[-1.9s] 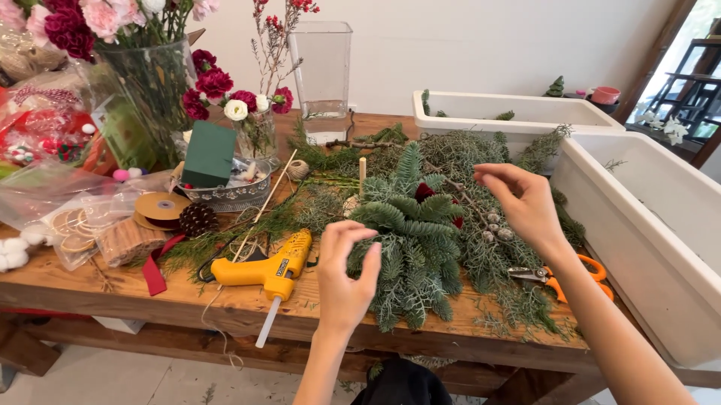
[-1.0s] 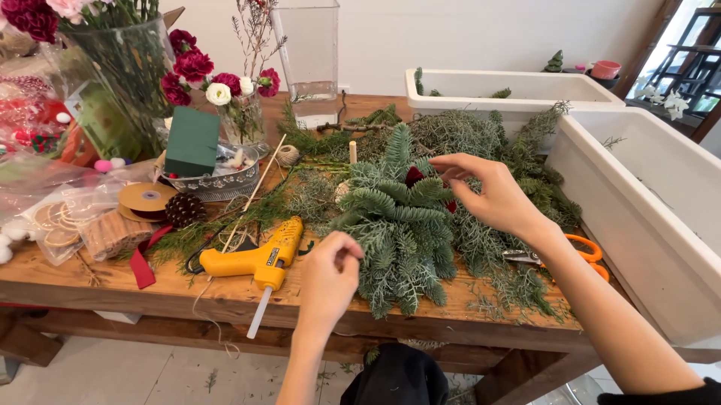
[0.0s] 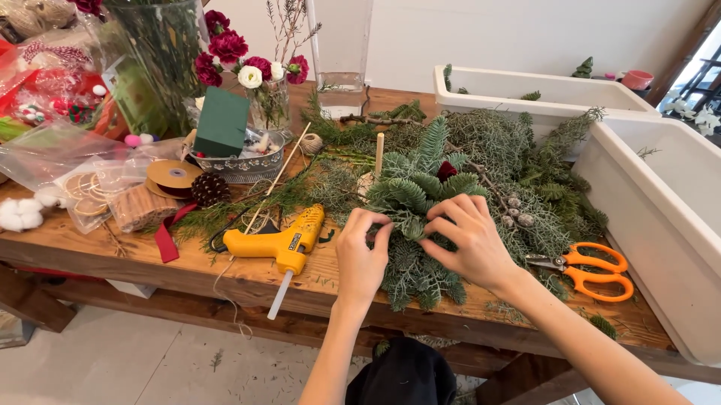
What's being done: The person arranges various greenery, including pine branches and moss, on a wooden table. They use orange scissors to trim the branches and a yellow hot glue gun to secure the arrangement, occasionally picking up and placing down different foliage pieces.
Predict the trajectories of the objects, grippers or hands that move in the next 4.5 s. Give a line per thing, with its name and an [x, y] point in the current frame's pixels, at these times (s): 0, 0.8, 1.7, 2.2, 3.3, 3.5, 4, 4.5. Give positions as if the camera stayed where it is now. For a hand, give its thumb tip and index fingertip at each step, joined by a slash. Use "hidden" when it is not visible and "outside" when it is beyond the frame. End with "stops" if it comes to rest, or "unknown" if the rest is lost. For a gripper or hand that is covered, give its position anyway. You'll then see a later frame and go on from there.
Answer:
left hand: [388, 223]/[392, 223] [403, 236]/[397, 228] [407, 239]/[402, 236] [422, 235]/[403, 221] [395, 219]/[397, 212] [394, 216]/[395, 208] [404, 234]/[409, 213] [441, 279]/[436, 238]
right hand: [422, 237]/[429, 235] [421, 229]/[422, 221] [418, 225]/[416, 212] [413, 230]/[411, 220] [438, 214]/[432, 212] [439, 224]/[436, 222] [442, 218]/[432, 224] [469, 160]/[460, 150]

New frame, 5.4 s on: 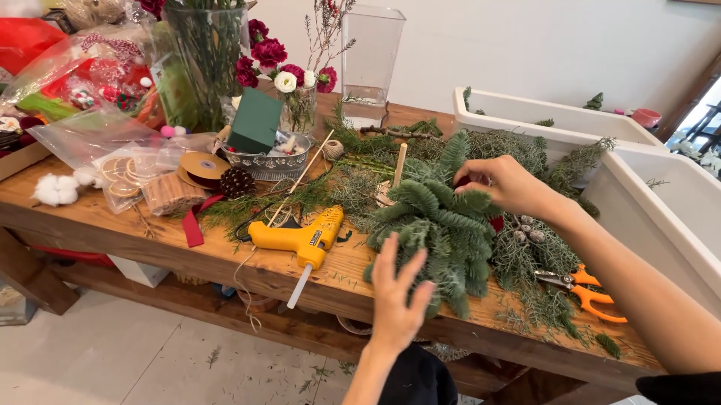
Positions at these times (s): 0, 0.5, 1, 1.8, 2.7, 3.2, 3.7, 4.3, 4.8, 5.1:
fir arrangement with red ribbon: [434, 227] [441, 236] [456, 238] [447, 230] [448, 226] stops
small grey-green cypress sprig: hidden hidden hidden [382, 171] [445, 346] [434, 302] [430, 237] hidden hidden hidden
left hand: [432, 278]/[427, 248] [406, 212]/[412, 190] [420, 240]/[422, 245] [364, 170]/[363, 177] [426, 322]/[423, 293] [444, 306]/[433, 280] [430, 238]/[430, 240] [435, 231]/[434, 233] [441, 226]/[442, 232] [443, 224]/[443, 226]
right hand: [456, 192]/[456, 189] [464, 195]/[466, 186] [483, 203]/[477, 194] [483, 189]/[480, 181] [445, 319]/[444, 325] [435, 276]/[433, 279] [493, 194]/[484, 191] [469, 176]/[461, 175] [463, 180]/[459, 176] [464, 180]/[458, 178]

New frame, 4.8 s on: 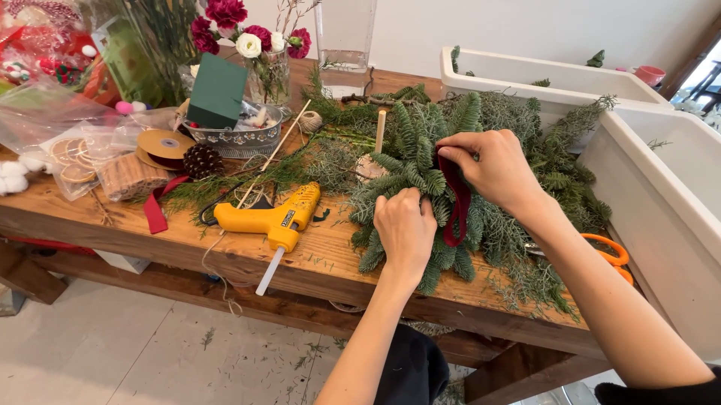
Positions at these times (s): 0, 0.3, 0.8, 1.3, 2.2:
left hand: [420, 201]/[421, 207] [422, 199]/[423, 201] [420, 198]/[427, 204] [390, 239]/[382, 219] [349, 230]/[348, 213]

